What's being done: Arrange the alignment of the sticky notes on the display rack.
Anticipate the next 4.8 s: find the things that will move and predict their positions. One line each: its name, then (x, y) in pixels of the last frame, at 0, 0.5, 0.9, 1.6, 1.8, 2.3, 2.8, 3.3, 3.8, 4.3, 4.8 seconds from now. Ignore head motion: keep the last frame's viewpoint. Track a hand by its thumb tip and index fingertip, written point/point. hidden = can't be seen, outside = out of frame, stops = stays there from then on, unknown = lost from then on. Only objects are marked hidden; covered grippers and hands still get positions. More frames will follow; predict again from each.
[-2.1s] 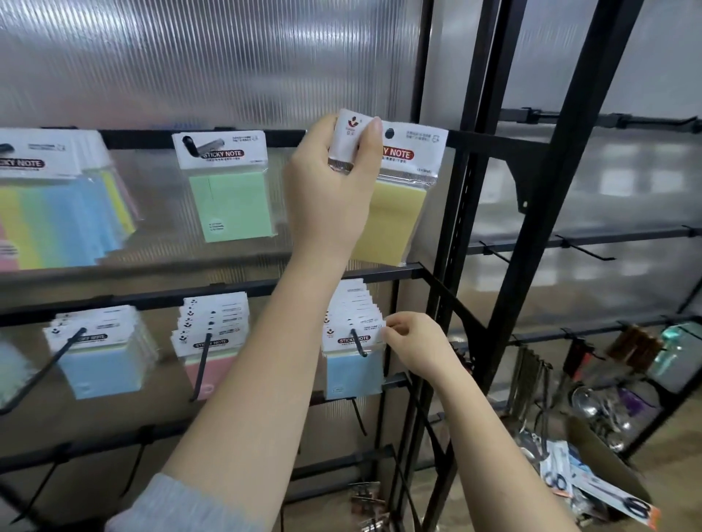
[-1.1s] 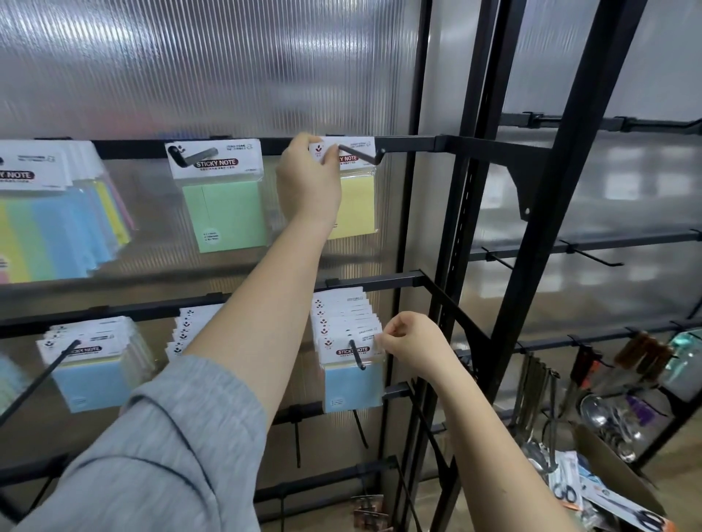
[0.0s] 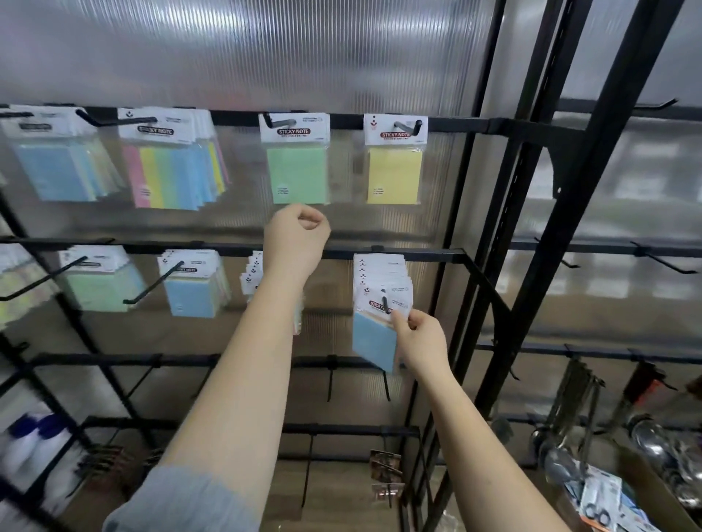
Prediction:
blue sticky note pack: (378, 332) (369, 342) (343, 334) (349, 337) (348, 332) (289, 321) (162, 302) (19, 273) outside outside (52, 154)
pink sticky note pack: (264, 305) (264, 305) (264, 305) (264, 327) (258, 351) (165, 347) outside outside outside outside outside
left hand: (321, 218)/(324, 219) (245, 275)/(249, 274) (248, 290)/(253, 288) (243, 301)/(255, 307) (228, 315)/(245, 323) (127, 295)/(145, 316) outside outside outside outside outside
right hand: (395, 308)/(391, 334) (406, 310)/(388, 338) (377, 301)/(360, 332) (386, 302)/(366, 332) (389, 300)/(368, 333) (312, 279)/(300, 325) (151, 266)/(151, 306) outside outside outside (35, 116)/(31, 126)

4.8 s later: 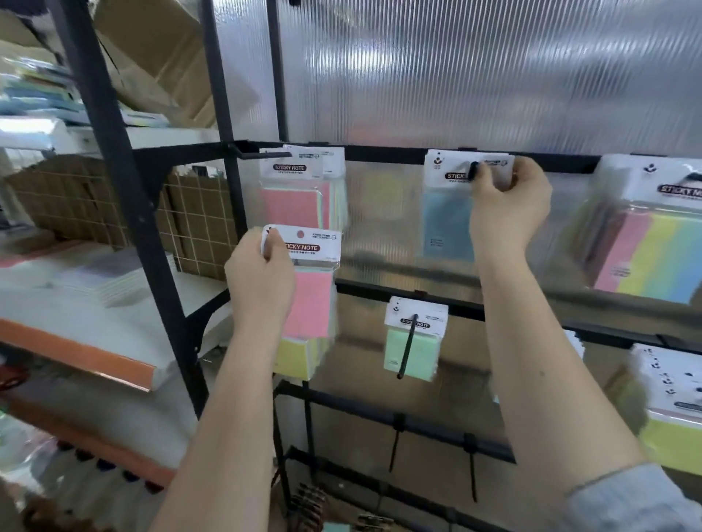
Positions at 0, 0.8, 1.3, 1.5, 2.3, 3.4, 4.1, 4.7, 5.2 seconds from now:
pink sticky note pack: (307, 283) (249, 204) (253, 201) (253, 206) (305, 196) (299, 196) stops
green sticky note pack: (412, 340) (412, 340) (412, 340) (412, 340) (412, 340) (396, 394) (411, 423) (554, 522) hidden
yellow sticky note pack: (294, 358) (294, 358) (294, 358) (294, 358) (294, 358) (294, 358) (283, 357) (309, 425) outside
left hand: (264, 227)/(276, 252) (207, 137)/(208, 175) (207, 132)/(222, 164) (207, 138)/(221, 167) (282, 156)/(275, 168) (260, 317)/(263, 311) (251, 329)/(261, 343) (261, 365)/(277, 385) (463, 499)/outside
right hand: (485, 165)/(486, 177) (444, 265)/(442, 267) (423, 299)/(419, 302) (421, 301)/(419, 302) (437, 324)/(451, 317) (435, 369)/(417, 382) (463, 386)/(436, 408) (675, 489)/(604, 503) unknown

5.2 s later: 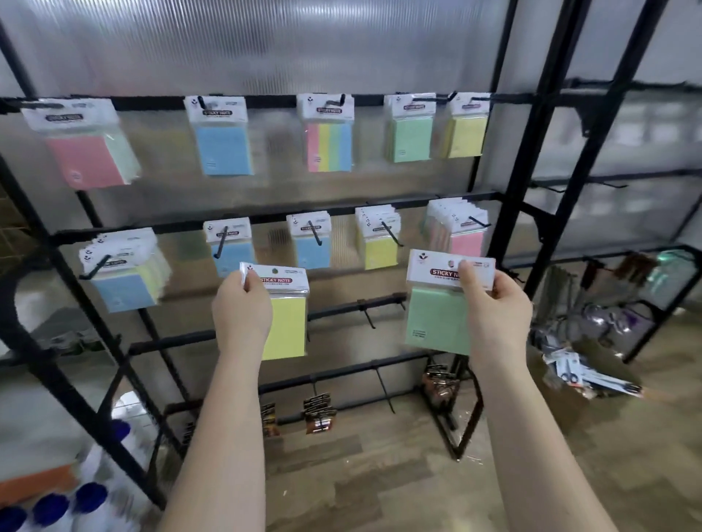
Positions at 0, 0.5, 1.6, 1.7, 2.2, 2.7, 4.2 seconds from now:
green sticky note pack: (443, 304) (489, 258) (453, 125) (451, 127) (429, 131) (412, 129) (415, 129)
yellow sticky note pack: (281, 313) (349, 269) (374, 217) (376, 216) (384, 217) (394, 212) (534, 122)
left hand: (247, 269)/(259, 291) (323, 227)/(325, 247) (357, 188)/(355, 199) (356, 189)/(356, 199) (358, 189)/(360, 200) (365, 184)/(370, 200) (520, 89)/(516, 112)
right hand: (463, 259)/(457, 277) (510, 217)/(504, 236) (463, 89)/(461, 100) (460, 90)/(460, 99) (434, 96)/(451, 108) (427, 101)/(428, 103) (484, 223)/(477, 221)

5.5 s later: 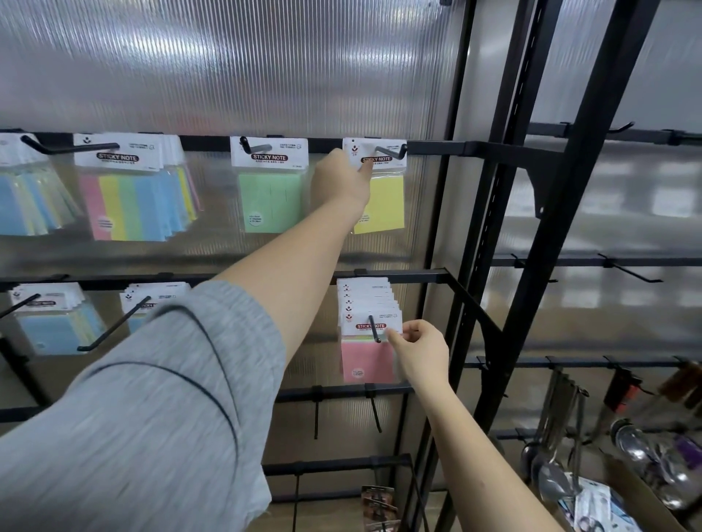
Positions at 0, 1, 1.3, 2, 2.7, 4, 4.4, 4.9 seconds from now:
pink sticky note pack: (370, 351) (374, 370) (366, 360) (343, 350) (360, 349) outside outside outside
yellow sticky note pack: (250, 338) (250, 338) (250, 338) (250, 338) (239, 379) outside outside outside
left hand: (366, 155)/(348, 170) (287, 269)/(291, 282) (234, 301)/(238, 300) (231, 335)/(243, 333) (209, 346)/(222, 360) outside outside outside
right hand: (390, 326)/(396, 332) (399, 328)/(391, 352) (398, 311)/(393, 341) (374, 300)/(368, 331) (389, 292)/(376, 320) outside outside outside

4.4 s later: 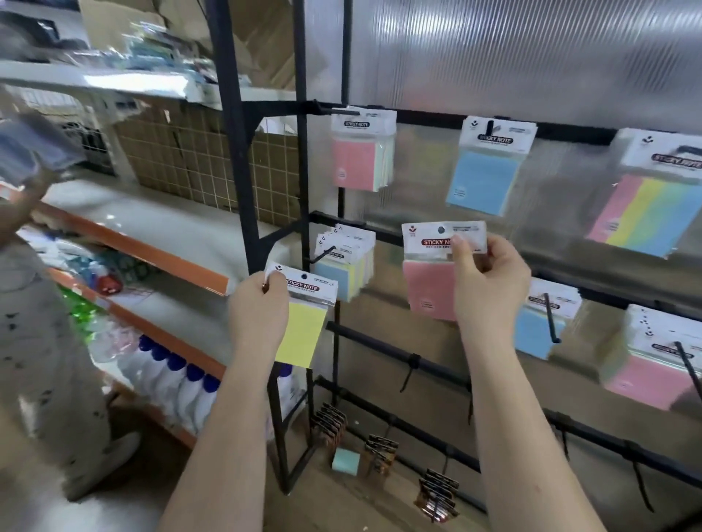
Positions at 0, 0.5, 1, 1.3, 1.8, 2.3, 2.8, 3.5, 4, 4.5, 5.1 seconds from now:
pink sticky note pack: (438, 272) (344, 160) (314, 140) (318, 142) (332, 151) (354, 148) (352, 149) (352, 149) hidden hidden hidden
yellow sticky note pack: (301, 317) (263, 228) (259, 211) (253, 204) (246, 202) (251, 200) (274, 224) (508, 295) outside outside outside
left hand: (273, 272)/(283, 297) (229, 200)/(241, 230) (233, 189)/(240, 214) (243, 185)/(240, 208) (241, 180)/(238, 203) (243, 172)/(245, 198) (274, 187)/(270, 217) (492, 233)/(469, 277) outside outside outside
right hand: (460, 233)/(457, 236) (359, 123)/(359, 131) (324, 97)/(324, 104) (329, 102)/(329, 109) (342, 109)/(343, 123) (364, 112)/(383, 112) (416, 210)/(406, 217) outside/(689, 389) outside outside outside

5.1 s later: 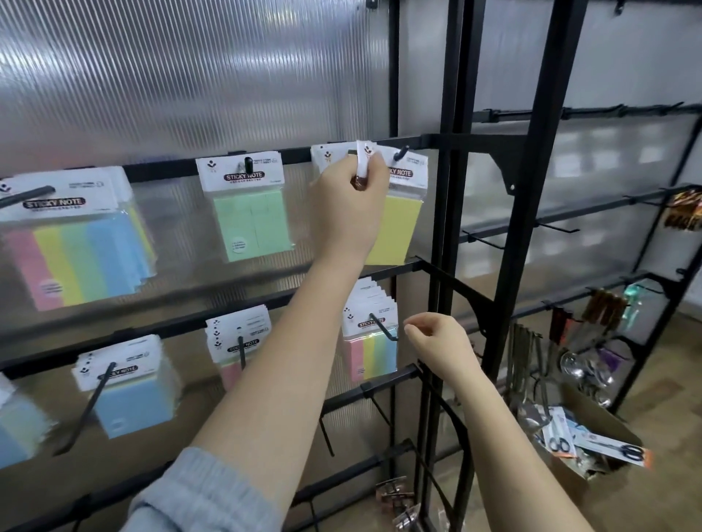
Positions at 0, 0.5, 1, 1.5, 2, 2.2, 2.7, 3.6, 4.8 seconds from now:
yellow sticky note pack: (393, 205) (362, 191) (354, 191) stops
multicolor striped sticky note pack: (372, 347) (372, 347) (372, 347) (373, 356) (385, 375) (395, 377) (382, 349) (391, 381) (16, 343)
pink sticky note pack: (235, 362) (235, 362) (235, 362) (235, 362) (235, 362) (235, 362) (254, 368) (250, 452) outside
left hand: (375, 158)/(359, 197) (339, 148)/(329, 181) (322, 186)/(315, 208) (271, 264)/(278, 290) (213, 353)/(222, 370) (209, 365)/(216, 384) (219, 359)/(215, 356) (206, 399)/(212, 428) outside
right hand: (411, 323)/(401, 320) (398, 318)/(390, 318) (394, 323)/(386, 322) (393, 333)/(389, 347) (405, 342)/(417, 359) (418, 327)/(425, 356) (408, 306)/(405, 327) (420, 337)/(414, 353) (40, 269)/(18, 320)

